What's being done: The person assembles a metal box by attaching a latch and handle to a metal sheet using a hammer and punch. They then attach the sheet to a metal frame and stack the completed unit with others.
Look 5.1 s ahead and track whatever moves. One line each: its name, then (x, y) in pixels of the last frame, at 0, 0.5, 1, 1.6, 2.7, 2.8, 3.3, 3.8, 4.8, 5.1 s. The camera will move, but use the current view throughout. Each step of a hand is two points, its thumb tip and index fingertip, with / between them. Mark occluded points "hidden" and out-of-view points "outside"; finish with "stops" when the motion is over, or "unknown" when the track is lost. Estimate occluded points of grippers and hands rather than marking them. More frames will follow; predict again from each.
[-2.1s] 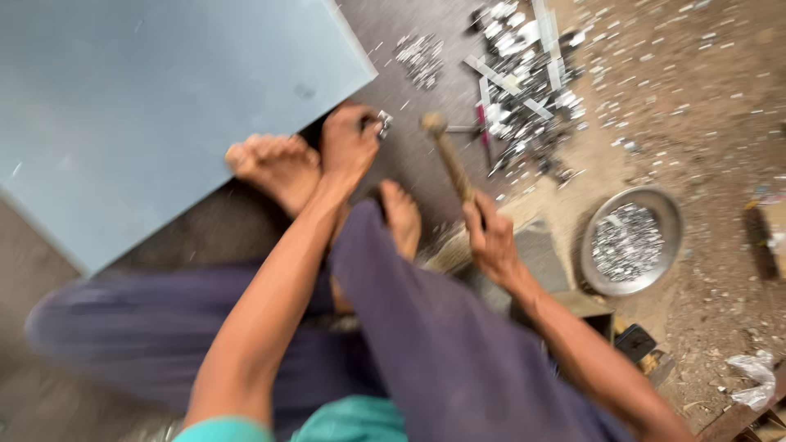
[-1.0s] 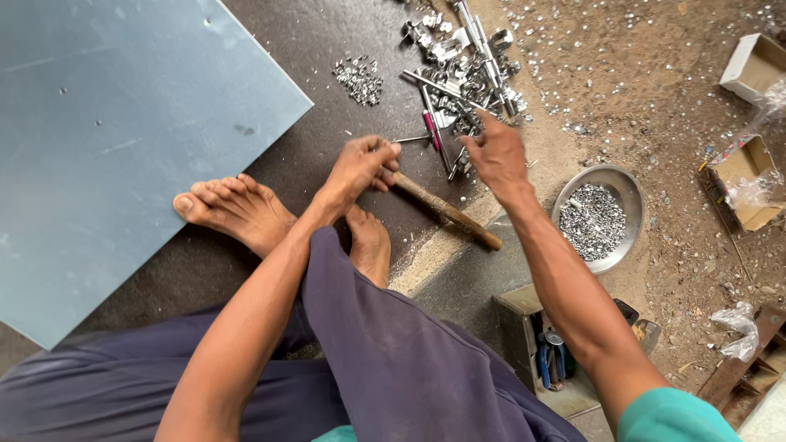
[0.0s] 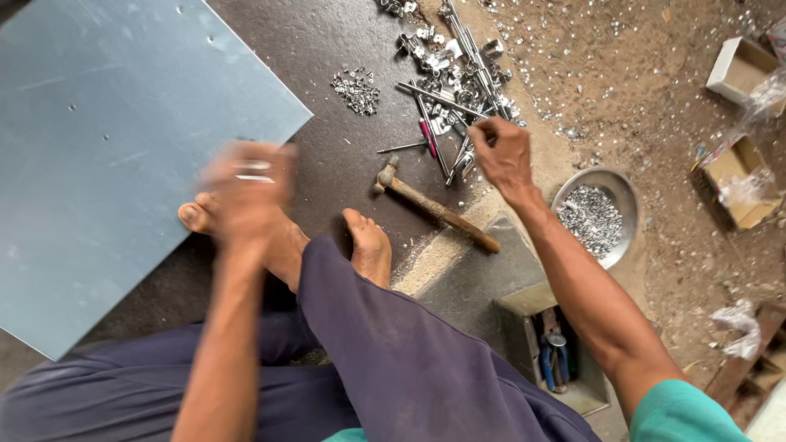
rectangular sheet metal panel: (117, 147) (117, 147) (148, 173) (103, 220) stops
steel latch bolt with hasp handle: (442, 102) (442, 102) (436, 144) (428, 196) (280, 151) (285, 143) (288, 191) (261, 240) (227, 185) (217, 205)
small steel guide bracket: hidden (101, 242) (101, 242) (101, 242) (138, 242) (140, 242) (204, 244) (199, 282) (190, 237) (195, 241)
small steel guide bracket: hidden (68, 216) (68, 216) (68, 216) (68, 216) (68, 216) (89, 226) (130, 240) (132, 228) (119, 247)
left hand: (279, 148)/(276, 158) outside outside/(18, 261) (125, 263)/(97, 246) (160, 242)/(149, 225) (161, 240)/(148, 225) (141, 200)/(115, 191) (157, 232)/(158, 217) (142, 307)/(122, 300) (173, 273)/(158, 264)
right hand: (463, 128)/(466, 125) (435, 116)/(433, 98) (454, 79)/(450, 79) (427, 174)/(385, 179) (226, 217)/(228, 219) (228, 210)/(229, 214) (239, 223)/(249, 232) (221, 248)/(231, 262) (202, 224)/(195, 211) (199, 234)/(172, 221)

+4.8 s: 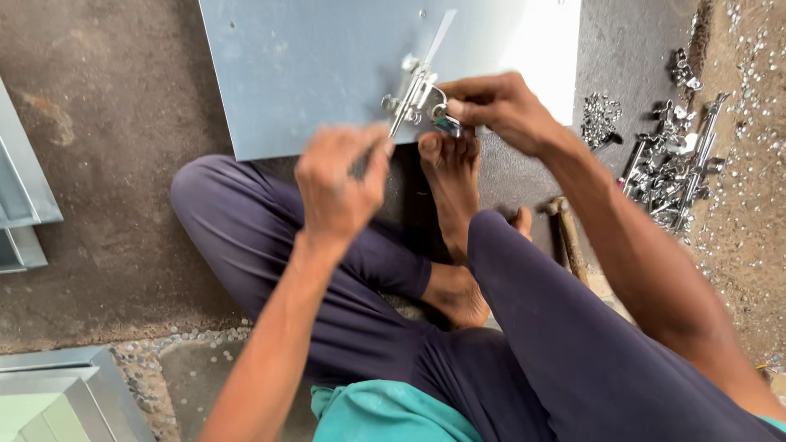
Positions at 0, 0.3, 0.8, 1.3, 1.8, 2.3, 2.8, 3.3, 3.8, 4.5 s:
steel latch bolt with hasp handle: (420, 83) (402, 94) (402, 99) (404, 106) (414, 107) (417, 98) (415, 106) (403, 103) stops
small steel guide bracket: (400, 109) (406, 117) (402, 123) stops
small steel guide bracket: (418, 71) (397, 79) (400, 81) (403, 85) (413, 42) (419, 37) (411, 44) (394, 44) stops
pink marker pen: (621, 184) (621, 184) (621, 184) (621, 184) (621, 184) (621, 184) (638, 160) (410, 133) (406, 134) (410, 84)
left hand: (390, 149)/(391, 132) (391, 133)/(392, 116) (391, 119)/(391, 101) (403, 85)/(384, 74) (409, 39)/(386, 11) (421, 116)/(410, 17) (413, 121)/(404, 28) (407, 113)/(388, 33) (409, 110)/(392, 31) (407, 115)/(391, 27)
right hand: (450, 111)/(439, 93) (436, 117)/(426, 88) (446, 114)/(427, 87) (449, 124)/(428, 95) (461, 126)/(455, 91) (620, 188)/(632, 185) (628, 179)/(641, 161) (427, 127)/(422, 114) (424, 127)/(420, 116) (421, 80)/(421, 71)

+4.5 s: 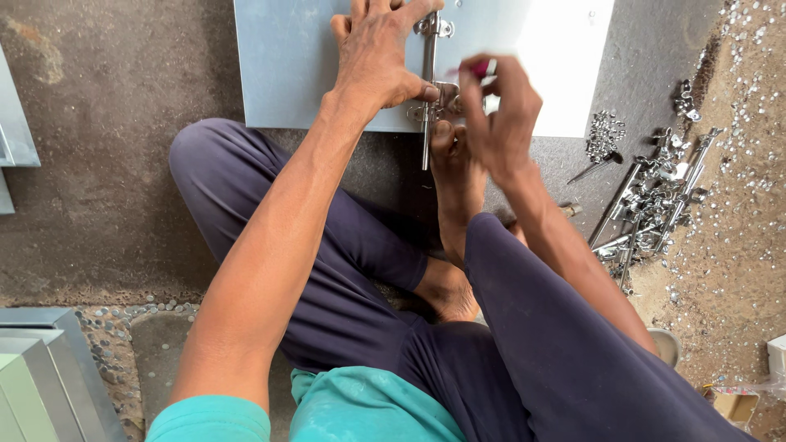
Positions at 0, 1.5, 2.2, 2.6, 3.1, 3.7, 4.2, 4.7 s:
rectangular sheet metal panel: (424, 37) (424, 37) (424, 37) (424, 37) (424, 37) (424, 37) (424, 37) outside
steel latch bolt with hasp handle: (430, 88) (436, 87) (440, 85) (440, 85) (440, 85) (425, 40) (147, 17) (162, 53)
small steel guide bracket: (435, 27) (444, 18) (443, 13) (443, 13) (443, 13) outside outside (152, 1)
small steel latch staple plate: hidden (478, 93) (478, 93) (472, 89) (471, 97) (471, 79) (519, 126) (575, 171)
pink marker pen: (476, 69) (509, 103) (512, 92) (495, 101) (503, 89) hidden hidden hidden
left hand: (434, 103)/(435, 8) (439, 96)/(419, 11) (442, 83)/(442, 65) (458, 109)/(465, 83) (461, 104)/(467, 80) (427, 20)/outside outside (338, 37)/(357, 53)
right hand: (462, 69)/(464, 59) (513, 98)/(497, 96) (501, 91)/(501, 78) (484, 113)/(487, 97) (485, 88)/(486, 74) (513, 152)/(526, 145) (514, 119)/(517, 109) (606, 73)/(583, 89)

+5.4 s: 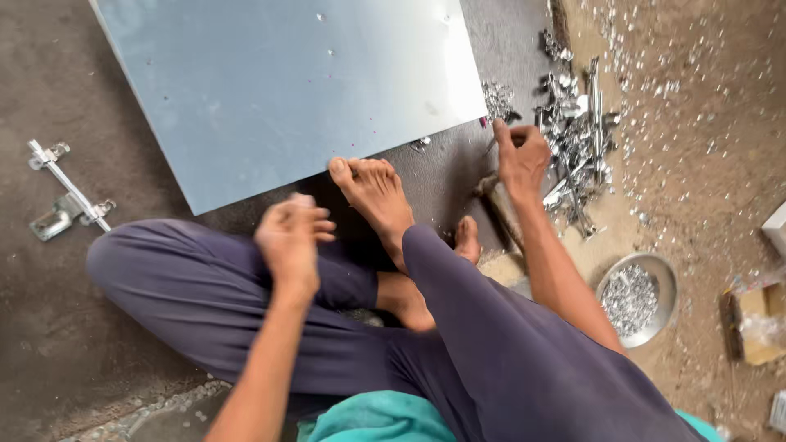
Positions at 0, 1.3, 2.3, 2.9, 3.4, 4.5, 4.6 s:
wooden-handled hammer: (501, 215) (443, 183) (465, 150) (435, 147) (482, 130) (519, 144) (548, 152)
round-headed steel punch: (507, 120) (337, 111) (359, 108) (372, 112) (389, 79) (408, 93) (407, 94)
left hand: (299, 175)/(319, 186) (346, 121)/(344, 113) (361, 123)/(362, 111) (373, 116)/(367, 97) (388, 88)/(387, 80) (408, 107)/(407, 97) (407, 108)/(402, 96)
right hand: (495, 116)/(504, 131) (473, 236)/(468, 207) (485, 211)/(476, 184) (484, 202)/(480, 189) (504, 193)/(498, 172) (540, 213)/(533, 183) (548, 211)/(544, 189)

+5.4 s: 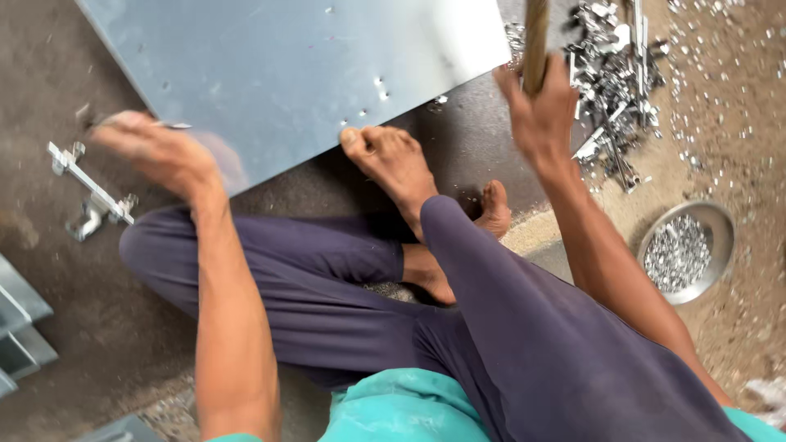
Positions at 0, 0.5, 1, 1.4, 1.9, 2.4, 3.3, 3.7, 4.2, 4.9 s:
wooden-handled hammer: (536, 49) (431, 72) (400, 85) (391, 69) (452, 56) (448, 60) (499, 156) stops
steel latch bolt with hasp handle: (92, 188) (92, 188) (92, 188) (92, 188) (92, 188) (92, 188) (90, 186) (86, 215) (115, 198) (108, 244)
small steel guide bracket: (122, 210) (122, 210) (122, 210) (122, 210) (122, 210) (122, 210) (108, 231) (102, 241) (132, 222) (133, 301)
small steel guide bracket: (66, 157) (66, 157) (66, 157) (66, 157) (66, 157) (66, 157) (65, 148) (86, 177) (108, 161) (102, 193)
round-headed steel punch: (129, 122) (115, 101) (289, 35) (309, 34) (319, 25) (316, 17) (344, 238) stops
left hand: (110, 110)/(101, 101) (135, 103)/(145, 90) (292, 45)/(294, 36) (306, 40)/(296, 23) (321, 39)/(320, 30) (324, 33)/(322, 30) (112, 196)/(23, 206) (123, 239)/(77, 209) (141, 232)/(108, 218) (126, 296)/(106, 285)
right hand: (500, 73)/(522, 79) (447, 140)/(452, 137) (415, 145)/(419, 130) (416, 138)/(423, 132) (438, 130)/(435, 117) (443, 136)/(439, 125) (440, 138)/(434, 121) (470, 109)/(468, 97) (521, 46)/(527, 26) (522, 53)/(530, 37)

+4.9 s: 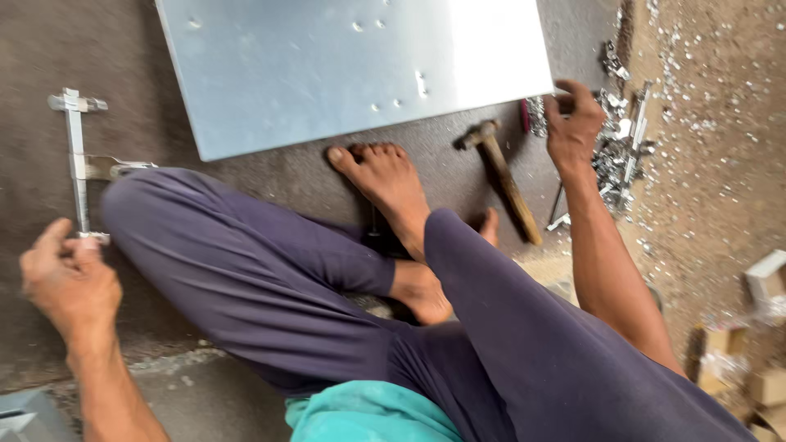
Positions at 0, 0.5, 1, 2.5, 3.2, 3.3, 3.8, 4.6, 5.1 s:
rectangular sheet metal panel: (356, 49) (356, 49) (356, 49) (356, 49) (356, 49) (340, 4) outside outside outside
steel latch bolt with hasp handle: (79, 165) (34, 114) stops
small steel guide bracket: (86, 239) (68, 214) (397, 143) (385, 104) (378, 94) (377, 93) hidden hidden hidden
small steel guide bracket: (76, 103) (28, 51) stops
left hand: (79, 231)/(58, 212) (71, 225)/(67, 223) (398, 161)/(399, 144) (369, 99)/(368, 90) (271, 139)/(279, 137) (214, 121)/(223, 109) (429, 148)/(452, 93) (364, 67)/(372, 78) outside/(319, 20)
right hand: (552, 95)/(562, 83) (548, 90)/(548, 103) (431, 169)/(431, 162) (401, 96)/(407, 87) (374, 137)/(372, 96) (367, 133)/(371, 96) (541, 28)/(548, 20) (423, 108)/(396, 94) (343, 117)/(369, 73)

